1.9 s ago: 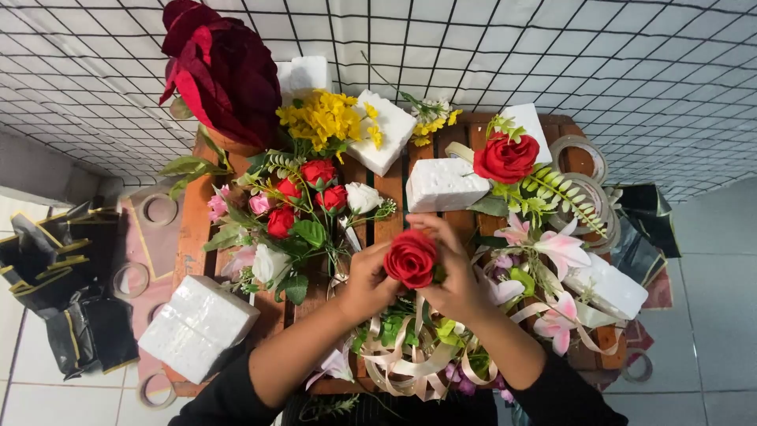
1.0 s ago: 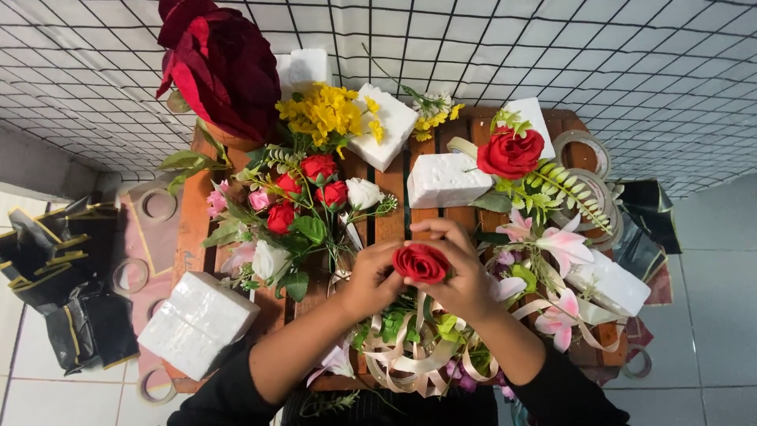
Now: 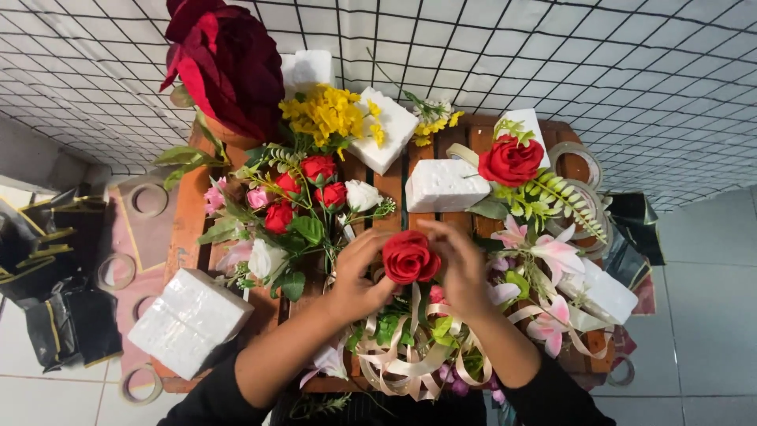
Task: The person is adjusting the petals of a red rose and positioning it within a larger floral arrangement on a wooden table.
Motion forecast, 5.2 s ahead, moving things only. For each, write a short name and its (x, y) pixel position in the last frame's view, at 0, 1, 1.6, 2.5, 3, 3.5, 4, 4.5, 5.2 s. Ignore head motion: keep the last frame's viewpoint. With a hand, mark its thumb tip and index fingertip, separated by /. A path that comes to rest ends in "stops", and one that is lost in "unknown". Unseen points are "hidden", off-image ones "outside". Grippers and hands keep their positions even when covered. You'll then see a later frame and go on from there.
red artificial rose: (409, 257) (409, 243) (414, 252) (417, 258) (409, 253) (408, 239) (403, 240) (407, 252) (408, 259)
left hand: (413, 261)/(412, 242) (411, 248)/(409, 250) (419, 264)/(417, 253) (419, 262)/(419, 247) (390, 234)/(396, 234) (415, 253)/(402, 229) (393, 233)/(396, 231) (405, 242)/(398, 247) (388, 237)/(395, 261)
right hand: (443, 239)/(421, 222) (415, 261)/(420, 216) (413, 243)/(428, 253) (419, 237)/(432, 257) (433, 236)/(433, 235) (432, 239)/(409, 237) (425, 248)/(408, 255) (414, 251)/(410, 246) (421, 252)/(409, 243)

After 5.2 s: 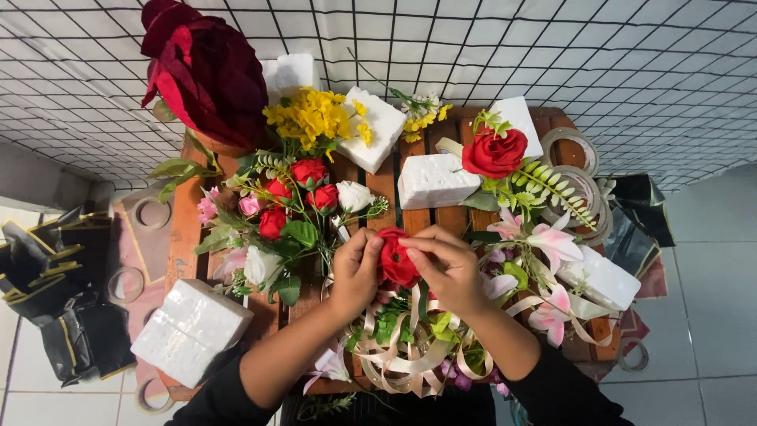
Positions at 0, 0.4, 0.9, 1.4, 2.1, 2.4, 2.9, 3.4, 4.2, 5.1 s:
red artificial rose: (397, 257) (397, 257) (409, 255) (400, 244) (398, 246) (403, 245) (404, 239) (402, 248) (407, 256) (389, 251)
left hand: (377, 236)/(387, 260) (373, 235)/(387, 245) (387, 254)/(408, 259) (396, 249)/(396, 251) (398, 250)/(394, 253) (391, 249)/(408, 228) (398, 248)/(402, 223) (404, 250)/(408, 246) (419, 252)/(411, 257) (380, 230)/(390, 224)
right hand: (409, 249)/(397, 241) (420, 240)/(397, 252) (409, 256)/(415, 247) (425, 239)/(411, 255) (421, 242)/(400, 225) (419, 247)/(404, 218) (412, 243)/(415, 209) (413, 246)/(420, 213) (409, 236)/(416, 220) (415, 243)/(390, 266)

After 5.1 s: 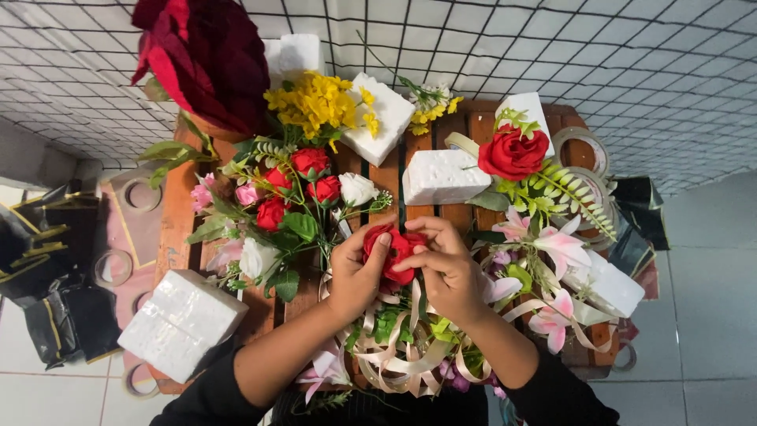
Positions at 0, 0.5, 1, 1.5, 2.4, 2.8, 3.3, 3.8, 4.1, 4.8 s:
red artificial rose: (394, 252) (401, 254) (409, 248) (408, 251) (406, 237) (405, 239) (403, 248) (398, 252) (393, 242) (391, 236)
left hand: (385, 229)/(396, 223) (374, 243)/(385, 245) (415, 264)/(404, 239) (413, 261)/(403, 234) (400, 249)/(394, 222) (379, 237)/(391, 225) (401, 250)/(408, 250) (407, 253)/(405, 252) (399, 242)/(397, 256) (397, 239)/(402, 249)
right hand: (422, 245)/(395, 267) (425, 240)/(419, 264) (413, 243)/(428, 246) (435, 230)/(445, 229) (418, 244)/(418, 225) (418, 246)/(417, 224) (424, 251)/(419, 226) (411, 266)/(414, 242) (435, 265)/(430, 267) (413, 249)/(407, 254)

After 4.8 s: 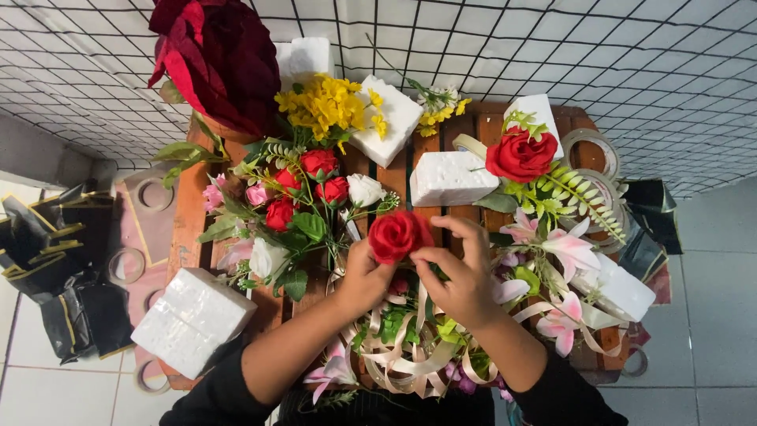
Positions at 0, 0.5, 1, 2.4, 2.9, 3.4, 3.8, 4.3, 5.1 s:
red artificial rose: (399, 237) (400, 241) (400, 239) (397, 247) (398, 244) (404, 246) (398, 241) (400, 245) (409, 266)
left hand: (404, 240)/(410, 249) (409, 249)/(411, 258) (404, 243)/(410, 251) (405, 244)/(406, 262) (403, 239)/(411, 256) (407, 241)/(412, 257) (403, 243)/(413, 259) (400, 244)/(410, 259) (414, 268)/(421, 271)
right hand: (421, 250)/(415, 255) (418, 257)/(406, 259) (422, 268)/(416, 269) (431, 273)/(416, 277) (423, 259)/(416, 263) (421, 259)/(417, 269) (423, 276)/(423, 273) (436, 275)/(416, 288) (445, 242)/(432, 233)

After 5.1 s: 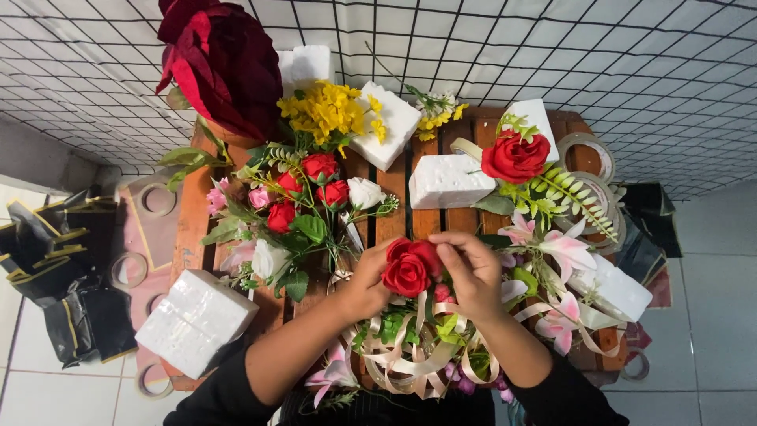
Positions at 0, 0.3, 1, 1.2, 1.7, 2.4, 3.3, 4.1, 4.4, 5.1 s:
red artificial rose: (409, 266) (409, 271) (405, 262) (404, 263) (414, 262) (416, 272) (405, 246) (401, 237) stops
left hand: (414, 268)/(421, 271) (417, 275)/(420, 276) (413, 271)/(418, 270) (415, 271)/(419, 270) (420, 269)/(425, 266) (419, 268)/(417, 281) (411, 252)/(403, 266) (407, 243)/(405, 255) (412, 245)/(408, 257) (406, 245)/(409, 254)
right hand: (444, 242)/(431, 234) (425, 265)/(424, 235) (420, 269)/(423, 231) (433, 251)/(432, 227) (423, 268)/(428, 231) (427, 258)/(426, 254) (417, 275)/(406, 279) (414, 275)/(402, 278) (416, 271)/(406, 269) (413, 287)/(414, 263)

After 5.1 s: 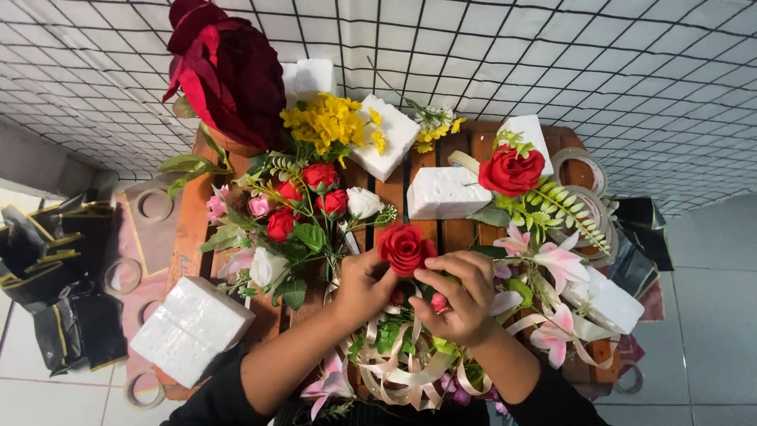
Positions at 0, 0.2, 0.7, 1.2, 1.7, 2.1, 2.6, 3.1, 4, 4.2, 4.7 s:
red artificial rose: (403, 248) (405, 252) (403, 256) (408, 266) (415, 271) (418, 273) (412, 285) (411, 280) (409, 275) (408, 270) (368, 151)
left hand: (406, 255)/(408, 264) (410, 260)/(411, 270) (408, 258)/(405, 270) (413, 267)/(411, 281) (416, 270)/(413, 281) (414, 273)/(410, 286) (419, 282)/(422, 282) (415, 280)/(422, 279) (416, 279)/(422, 278) (414, 270)/(420, 271) (409, 179)/(422, 177)
right hand: (412, 297)/(414, 273) (414, 278)/(413, 264) (419, 289)/(407, 296) (427, 271)/(431, 240) (426, 276)/(421, 235) (444, 269)/(433, 241) (425, 275)/(413, 264) (426, 274)/(417, 259) (422, 277)/(417, 261) (459, 255)/(447, 249) (481, 227)/(487, 202)

